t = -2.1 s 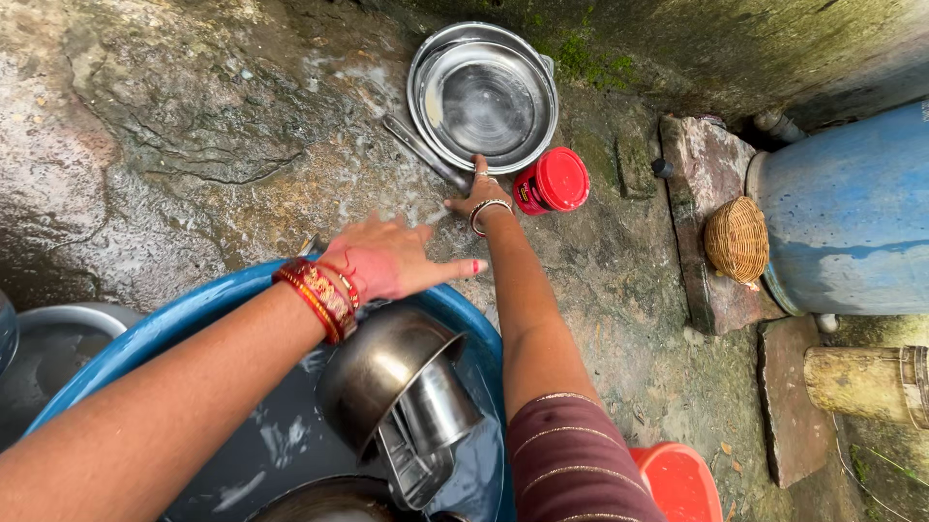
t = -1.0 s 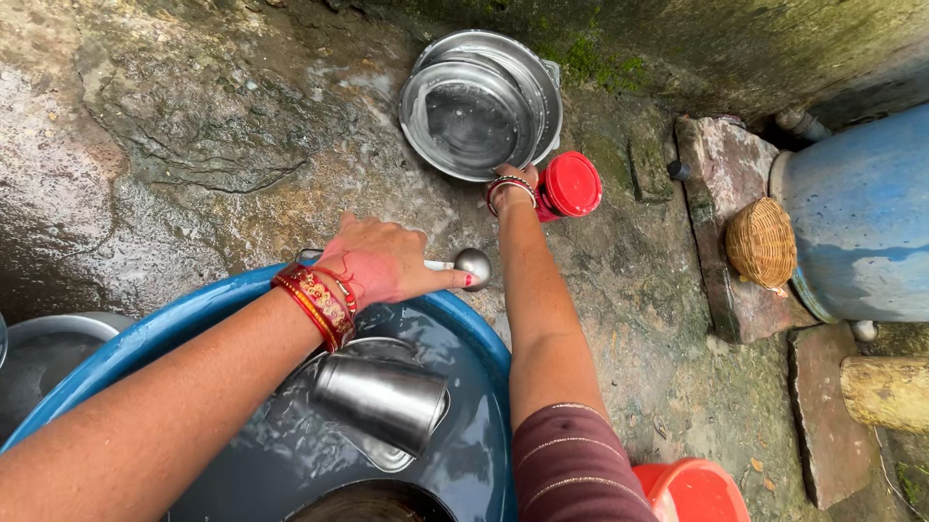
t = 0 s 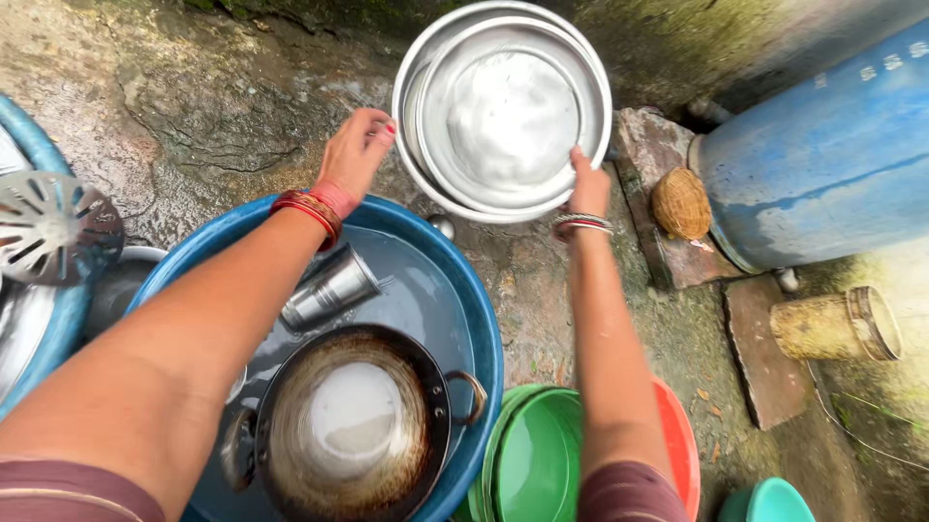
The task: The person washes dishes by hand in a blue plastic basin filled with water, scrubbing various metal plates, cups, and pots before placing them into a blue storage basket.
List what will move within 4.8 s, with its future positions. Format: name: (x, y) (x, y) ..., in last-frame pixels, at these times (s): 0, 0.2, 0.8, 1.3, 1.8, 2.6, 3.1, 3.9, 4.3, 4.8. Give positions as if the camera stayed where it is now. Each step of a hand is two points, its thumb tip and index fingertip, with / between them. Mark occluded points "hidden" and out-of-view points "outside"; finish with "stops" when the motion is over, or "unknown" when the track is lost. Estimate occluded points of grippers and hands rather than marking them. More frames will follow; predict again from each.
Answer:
smaller round steel plate: (507, 113) (507, 191) hidden hidden hidden hidden hidden hidden hidden hidden
large deep steel plate: (501, 112) (502, 203) hidden hidden hidden hidden hidden hidden hidden hidden
long steel ladle: (440, 226) (440, 225) (441, 222) (449, 176) (457, 132) (335, 210) (302, 210) (401, 259) (279, 254) (339, 225)
left hand: (391, 129)/(385, 121) (399, 173)/(393, 151) (427, 262)/(426, 209) (425, 252)/(424, 226) (430, 233)/(423, 213) (336, 342)/(326, 319) (338, 357)/(355, 327) (349, 237)/(322, 240) (321, 146)/(276, 139) (338, 162)/(327, 173)
right hand: (578, 152)/(567, 166) (590, 185)/(601, 209) (449, 220)/(454, 243) (419, 248)/(423, 231) (501, 203)/(501, 202) (371, 315)/(405, 262) (383, 319)/(382, 278) (369, 265)/(360, 260) (390, 281)/(381, 275) (375, 218)/(341, 219)

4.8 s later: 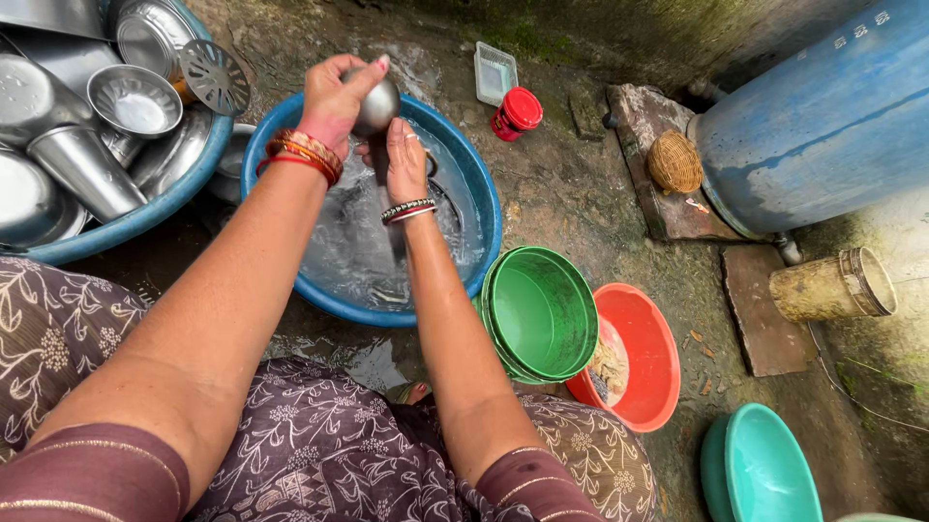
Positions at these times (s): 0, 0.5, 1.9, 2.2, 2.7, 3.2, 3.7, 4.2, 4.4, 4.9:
long steel ladle: (377, 119) (355, 95) (366, 133) (393, 133) (481, 147) (511, 275) (509, 231) (501, 246) (497, 267) (498, 193)
left hand: (380, 64)/(372, 77) (357, 10)/(342, 1) (391, 71)/(395, 109) (413, 89)/(424, 84) (474, 73)/(480, 78) (526, 238)/(527, 237) (504, 205)/(510, 201) (498, 220)/(506, 217) (492, 202)/(499, 205) (512, 150)/(513, 168)
right hand: (401, 124)/(376, 130) (421, 233)/(413, 247) (351, 170)/(366, 126) (406, 152)/(421, 128) (507, 208)/(491, 215) (532, 291)/(516, 289) (532, 199)/(517, 202) (545, 268)/(538, 262) (523, 202)/(506, 210) (495, 170)/(498, 169)

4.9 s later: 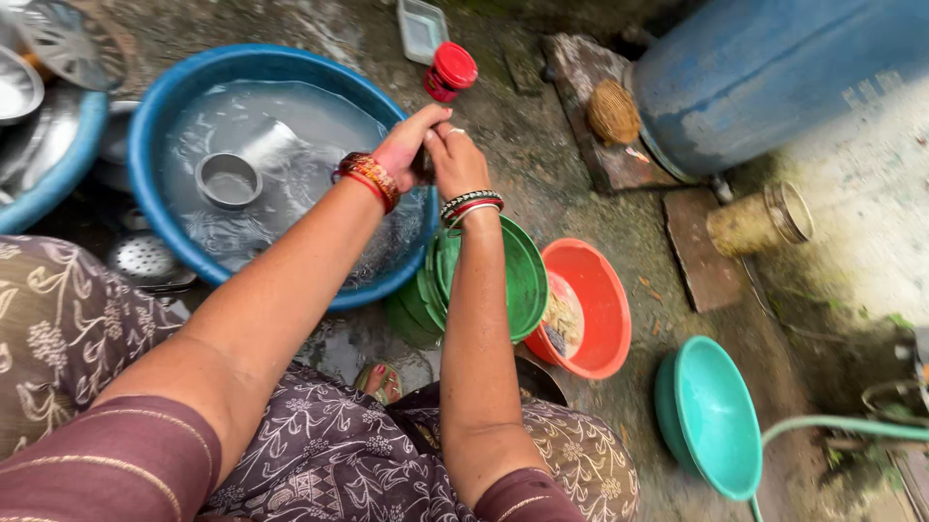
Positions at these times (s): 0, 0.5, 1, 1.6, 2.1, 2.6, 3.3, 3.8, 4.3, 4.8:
long steel ladle: (425, 162) (99, 8) outside outside stops
tall steel tumbler: (270, 145) (270, 145) (270, 145) (270, 145) (270, 145) (270, 145) (270, 145) (256, 159) (245, 171) (289, 169)
steel cup: (228, 181) (228, 181) (228, 181) (228, 181) (228, 181) (220, 213) (297, 170) (292, 205) (309, 187) (350, 171)
small steel bowl: (12, 84) (12, 84) (12, 84) outside (17, 102) outside stops
left hand: (443, 112)/(447, 131) outside outside (69, 116)/(44, 89) (30, 102)/(53, 103) (137, 102)/(108, 80) (299, 146)/(294, 157) (266, 177)/(275, 131) (277, 183)/(244, 169) (285, 124)/(295, 148)
right hand: (427, 135)/(430, 134) (287, 119)/(268, 105) (88, 143)/(76, 119) (246, 133)/(246, 129) (227, 143)/(237, 135) (229, 225)/(256, 198) (336, 138)/(317, 157) (288, 224)/(307, 177) (307, 203)/(325, 171) (374, 137)/(332, 162)

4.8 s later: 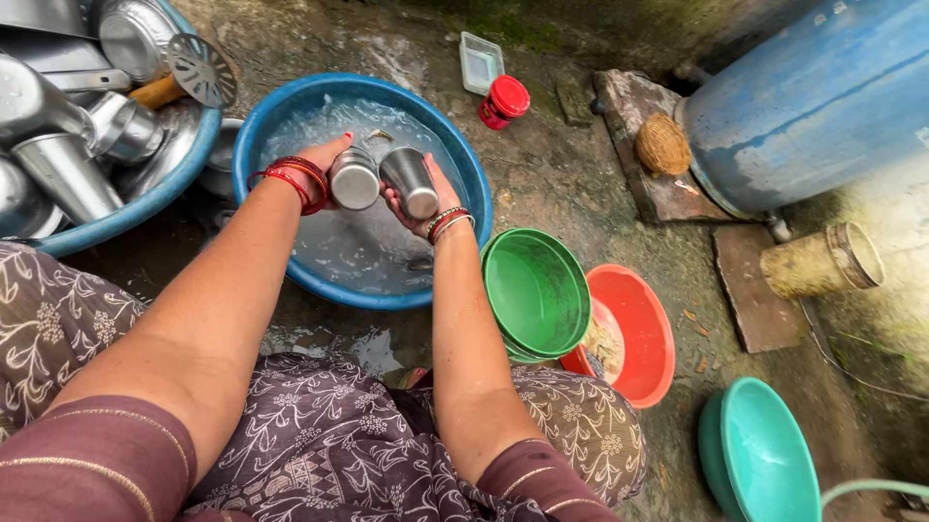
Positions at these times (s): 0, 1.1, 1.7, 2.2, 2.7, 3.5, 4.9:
tall steel tumbler: (354, 178) hidden (534, 254) (513, 276) (514, 262) (354, 114) outside
steel cup: (411, 183) (492, 294) (502, 294) (488, 302) (489, 295) (384, 165) outside
left hand: (352, 137)/(357, 160) (508, 253)/(512, 242) (523, 228)/(520, 226) (515, 221)/(507, 232) (514, 224)/(502, 238) (361, 126)/(293, 79) outside
right hand: (432, 152)/(390, 174) (482, 296)/(486, 293) (522, 278)/(519, 282) (499, 285)/(505, 291) (507, 285)/(518, 292) (415, 116)/(406, 140) (44, 195)/(34, 160)

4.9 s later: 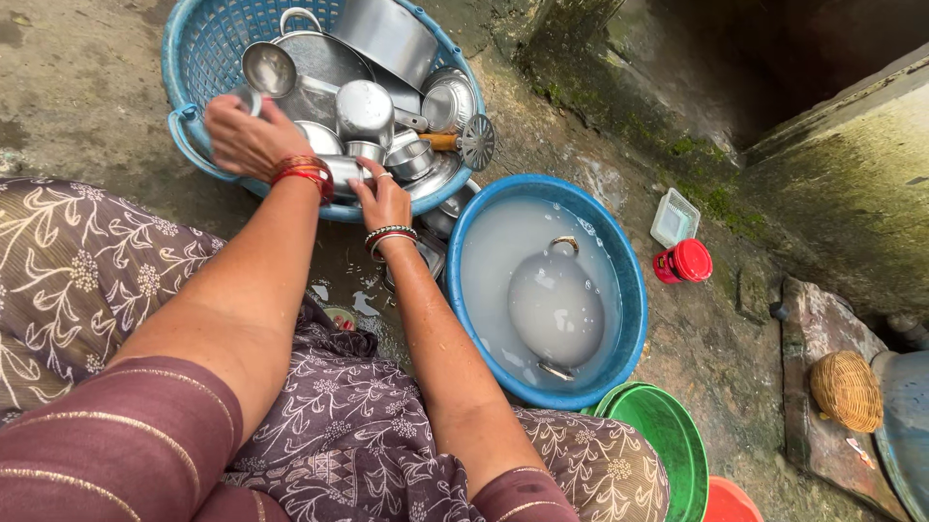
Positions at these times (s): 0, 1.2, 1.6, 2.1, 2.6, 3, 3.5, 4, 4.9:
tall steel tumbler: (241, 107) (226, 124) stops
steel cup: (343, 174) (302, 174) stops
blackened two-handled wok: (556, 309) (556, 309) (556, 309) (524, 238) (578, 278) (603, 273) (589, 242) (597, 262) (601, 273)
small steel bowl: (409, 157) (390, 150) (365, 134) (383, 157) stops
left hand: (268, 103)/(228, 102) (390, 159)/(389, 155) (365, 132)/(328, 144) (497, 208)/(487, 211) (590, 216)/(568, 227) (553, 204)/(541, 225) (538, 191)/(540, 208) (564, 186)/(553, 207) (571, 228)/(559, 243)
right hand: (360, 184)/(366, 162) (431, 212)/(439, 199) (480, 220)/(510, 211) (497, 245)/(506, 243) (637, 273)/(622, 270) (625, 366)/(615, 352) (577, 217)/(590, 197) (641, 304)/(622, 278) (635, 293)/(620, 296)

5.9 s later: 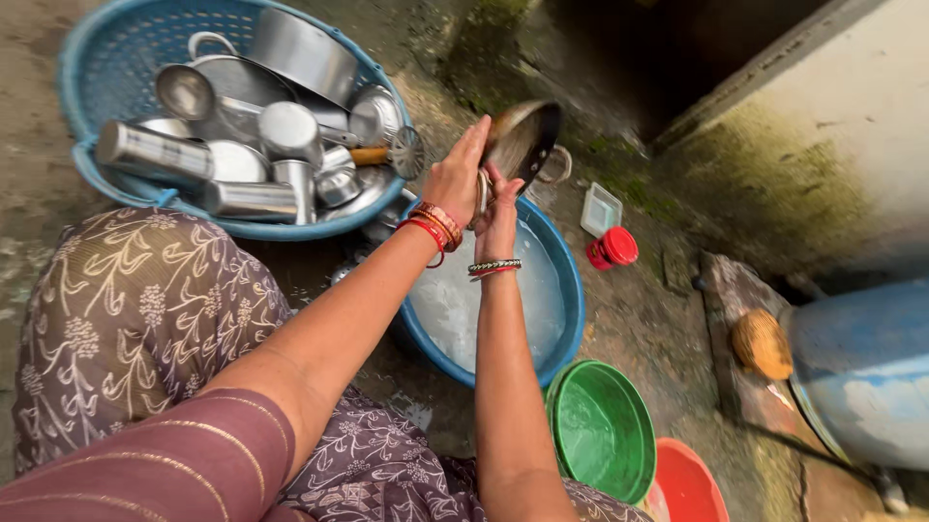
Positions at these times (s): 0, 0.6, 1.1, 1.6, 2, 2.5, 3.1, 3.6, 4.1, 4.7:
blackened two-handled wok: (520, 145) (340, 8) (325, 31) (291, 28) hidden hidden hidden hidden hidden hidden
round perforated steel strainer: (347, 272) (347, 272) (347, 272) (347, 272) (344, 265) (340, 258) (350, 253) hidden hidden (429, 234)
rectangular steel tin: hidden (360, 270) (360, 270) (360, 270) (362, 262) (363, 255) (364, 277) (363, 300) (506, 222) (504, 291)
left hand: (473, 162)/(483, 110) (334, 8)/outside (306, 65)/(305, 58) (345, 84)/(362, 87) (413, 193)/(408, 198) (334, 258)/(332, 257) (348, 265)/(341, 257) (389, 182)/(382, 175) unknown
right hand: (510, 176)/(484, 156) (393, 21)/(392, 16) (382, 68)/(371, 54) (383, 84)/(370, 79) (442, 210)/(436, 205) (339, 259)/(344, 252) (348, 302)/(349, 300) (356, 275)/(355, 271) (517, 212)/(516, 221) (470, 298)/(476, 293)

